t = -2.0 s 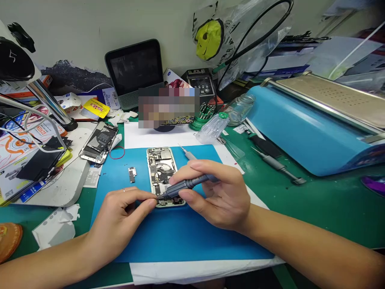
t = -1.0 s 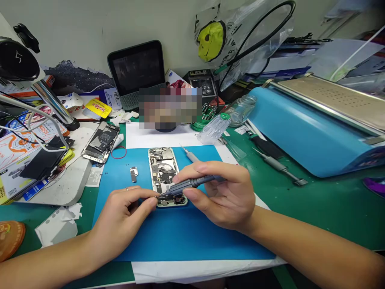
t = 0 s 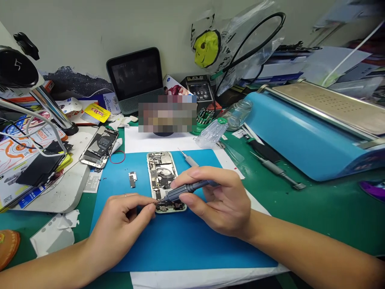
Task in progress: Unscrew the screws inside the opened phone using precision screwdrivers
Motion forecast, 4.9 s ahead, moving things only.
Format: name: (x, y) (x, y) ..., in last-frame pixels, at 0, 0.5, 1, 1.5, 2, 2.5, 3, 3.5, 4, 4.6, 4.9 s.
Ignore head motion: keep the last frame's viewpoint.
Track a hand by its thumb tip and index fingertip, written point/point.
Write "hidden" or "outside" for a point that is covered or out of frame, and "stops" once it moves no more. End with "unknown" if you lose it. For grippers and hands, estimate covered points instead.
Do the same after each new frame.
dark gray precision screwdriver: (184, 189) (184, 189) (182, 182) (181, 181) (182, 182) (185, 184) (187, 182) (185, 177) (171, 186) (166, 188) (165, 189)
left hand: (155, 205)/(164, 208) (156, 205)/(164, 210) (156, 205)/(165, 208) (155, 206)/(165, 208) (156, 209)/(166, 211) (157, 214)/(170, 213) (156, 211)/(164, 210) (172, 250)/(169, 211) (174, 251)/(165, 209) (173, 250)/(165, 209) (174, 252)/(164, 213)
right hand: (180, 198)/(188, 176) (181, 199)/(188, 177) (180, 188)/(184, 166) (180, 186)/(183, 164) (178, 186)/(184, 165) (180, 188)/(186, 167) (185, 185)/(190, 160) (178, 187)/(190, 159) (167, 195)/(166, 172) (165, 196)/(162, 173) (164, 199)/(160, 173)

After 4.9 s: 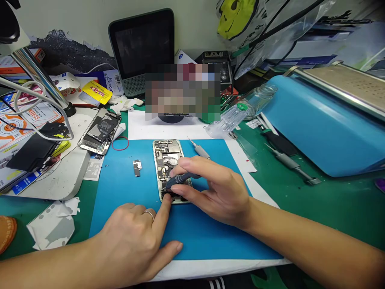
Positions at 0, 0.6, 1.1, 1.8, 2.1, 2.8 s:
dark gray precision screwdriver: (179, 179) (175, 185) (174, 183) (172, 186) (171, 185) (176, 181)
left hand: (182, 244)/(169, 203) (187, 248)/(168, 209) (189, 248)/(170, 202) (187, 246)/(170, 202) (186, 245)/(169, 201) (182, 246)/(167, 198)
right hand: (174, 190)/(176, 161) (181, 195)/(164, 167) (182, 187)/(165, 170) (183, 186)/(161, 173) (178, 183)/(161, 176) (178, 179)/(165, 166)

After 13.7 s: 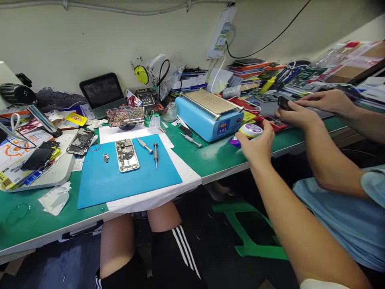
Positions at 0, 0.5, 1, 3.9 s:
purple gum bottle with white lid: (247, 134) (228, 199) (140, 251) (142, 277)
right hand: (232, 136)/(257, 123) (235, 193)/(228, 183) (140, 265)/(140, 232) (144, 242)/(133, 260)

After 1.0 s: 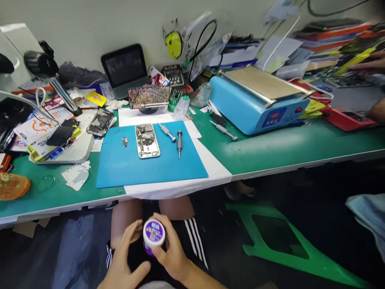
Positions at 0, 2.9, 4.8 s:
purple gum bottle with white lid: (153, 236) (156, 262) hidden
right hand: (153, 248)/(154, 219) (159, 230)/(146, 243) unknown

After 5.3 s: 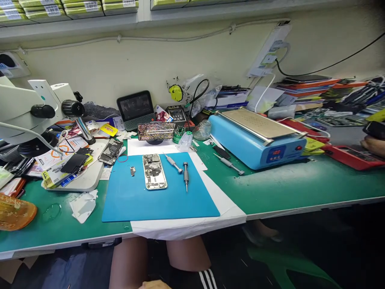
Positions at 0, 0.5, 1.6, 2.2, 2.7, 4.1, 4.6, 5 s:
dark gray precision screwdriver: (186, 175) (186, 175) (186, 175) (186, 175) (191, 174) (159, 165) (166, 177) (168, 186)
purple gum bottle with white lid: hidden (242, 212) (249, 165) (243, 165) (246, 163) stops

